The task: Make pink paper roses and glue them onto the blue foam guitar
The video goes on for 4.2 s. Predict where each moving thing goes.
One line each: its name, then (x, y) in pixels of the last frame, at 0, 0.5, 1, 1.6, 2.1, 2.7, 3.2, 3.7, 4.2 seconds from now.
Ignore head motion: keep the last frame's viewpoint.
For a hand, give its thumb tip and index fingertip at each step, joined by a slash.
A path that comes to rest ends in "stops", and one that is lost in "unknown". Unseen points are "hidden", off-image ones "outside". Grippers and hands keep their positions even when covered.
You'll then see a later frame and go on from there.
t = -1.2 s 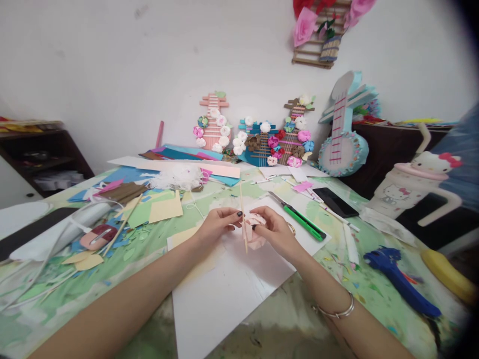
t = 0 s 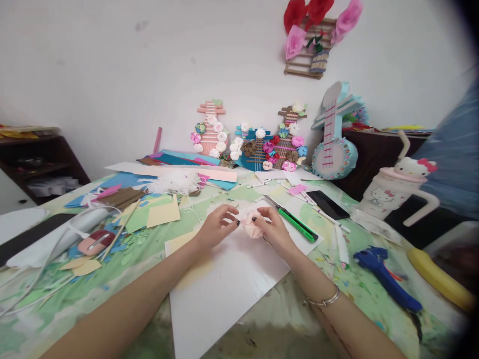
pink paper rose: (253, 224) (245, 238) (247, 234) (244, 233) (245, 233) (244, 240) (243, 238) (252, 227) (244, 223)
left hand: (237, 223)/(238, 216) (241, 225)/(243, 223) (245, 232)/(246, 220) (241, 232)/(244, 220) (240, 230)/(244, 219) (247, 232)/(244, 225) (242, 234)/(242, 228) (250, 220)/(251, 212) (247, 226)/(247, 210)
right hand: (255, 219)/(258, 213) (245, 230)/(245, 222) (249, 225)/(246, 220) (248, 230)/(245, 225) (250, 227)/(247, 225) (251, 236)/(247, 232) (250, 233)/(248, 231) (260, 226)/(258, 225) (255, 224)/(256, 224)

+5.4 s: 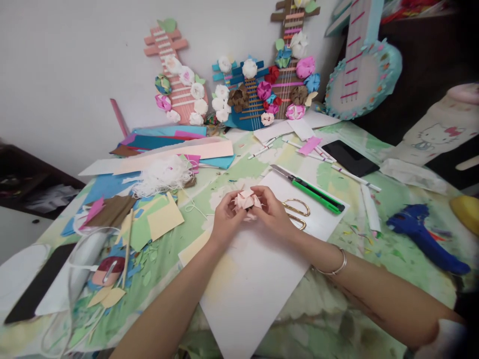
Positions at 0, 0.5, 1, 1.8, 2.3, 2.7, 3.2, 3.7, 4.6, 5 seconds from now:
pink paper rose: (246, 202) (250, 210) (249, 213) (251, 214) (251, 215) (250, 215) (249, 220) (250, 226) (251, 215) (252, 215)
left hand: (247, 209)/(244, 194) (248, 209)/(248, 201) (248, 207)/(247, 203) (248, 208)/(249, 206) (247, 207)/(247, 208) (242, 213)/(242, 214) (247, 212)/(248, 207) (248, 212)/(251, 211) (243, 212)/(252, 203) (246, 211)/(251, 202)
right hand: (254, 209)/(250, 192) (252, 209)/(251, 200) (251, 206)/(254, 202) (253, 207)/(251, 202) (253, 207)/(253, 203) (260, 209)/(259, 212) (261, 210)/(255, 211) (257, 211)/(250, 216) (255, 208)/(253, 202) (257, 212)/(253, 202)

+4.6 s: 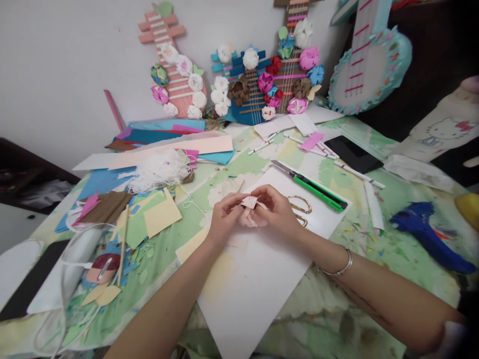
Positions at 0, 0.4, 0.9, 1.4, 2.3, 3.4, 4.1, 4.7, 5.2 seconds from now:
left hand: (243, 209)/(252, 199) (245, 207)/(251, 198) (243, 204)/(250, 197) (244, 204)/(253, 200) (246, 210)/(251, 196) (244, 210)/(249, 198) (247, 206)/(247, 199) (248, 209)/(247, 202) (243, 213)/(249, 212)
right hand: (255, 204)/(254, 198) (257, 208)/(253, 198) (257, 211)/(253, 200) (259, 209)/(256, 193) (256, 205)/(252, 197) (256, 208)/(251, 200) (255, 206)/(254, 205) (260, 207)/(258, 207) (260, 211)/(256, 210)

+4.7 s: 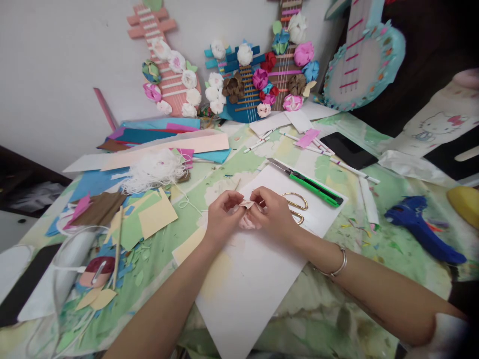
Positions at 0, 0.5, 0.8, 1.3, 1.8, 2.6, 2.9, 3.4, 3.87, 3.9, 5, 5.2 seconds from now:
left hand: (244, 208)/(243, 201) (239, 211)/(245, 210) (247, 216)/(246, 195) (243, 209)/(245, 195) (242, 206)/(242, 194) (233, 203)/(237, 196) (241, 204)/(245, 198) (244, 206)/(242, 194) (245, 206)/(247, 202) (246, 206)/(247, 202) (239, 209)/(242, 203) (239, 210)/(242, 205)

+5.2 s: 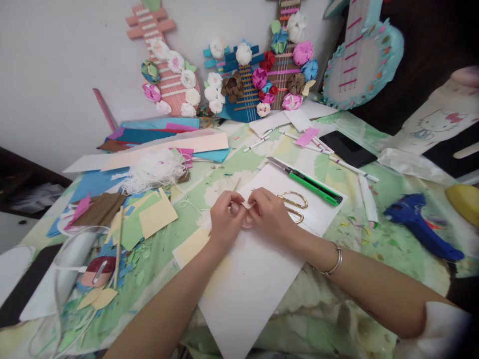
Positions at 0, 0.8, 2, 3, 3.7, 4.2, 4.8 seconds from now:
left hand: (239, 208)/(242, 204) (246, 203)/(240, 192) (240, 201)/(242, 193) (242, 207)/(244, 194) (241, 209)/(247, 199) (240, 211)/(245, 205) (242, 212)/(245, 204)
right hand: (258, 206)/(253, 208) (259, 202)/(259, 204) (259, 204)/(253, 202) (254, 202)/(247, 198) (255, 204)/(251, 202) (257, 205)/(253, 206) (259, 206)/(256, 206)

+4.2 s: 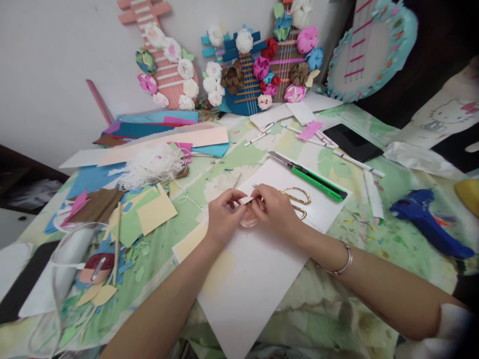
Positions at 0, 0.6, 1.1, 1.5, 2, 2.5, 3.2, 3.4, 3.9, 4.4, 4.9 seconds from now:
left hand: (241, 207)/(246, 201) (244, 208)/(247, 200) (243, 206)/(245, 205) (245, 207)/(246, 194) (243, 199)/(244, 192) (242, 196)/(241, 194) (241, 196)/(241, 191) (245, 196)/(244, 192) (246, 198)/(243, 195) (246, 199)/(244, 197) (243, 203)/(248, 199)
right hand: (259, 201)/(254, 202) (261, 202)/(257, 202) (257, 205)/(254, 205) (260, 200)/(258, 199) (257, 196)/(263, 196) (258, 197)/(263, 200) (256, 205)/(247, 195) (258, 200)/(249, 195) (255, 202)/(247, 196) (256, 200)/(253, 201) (260, 202)/(255, 198)

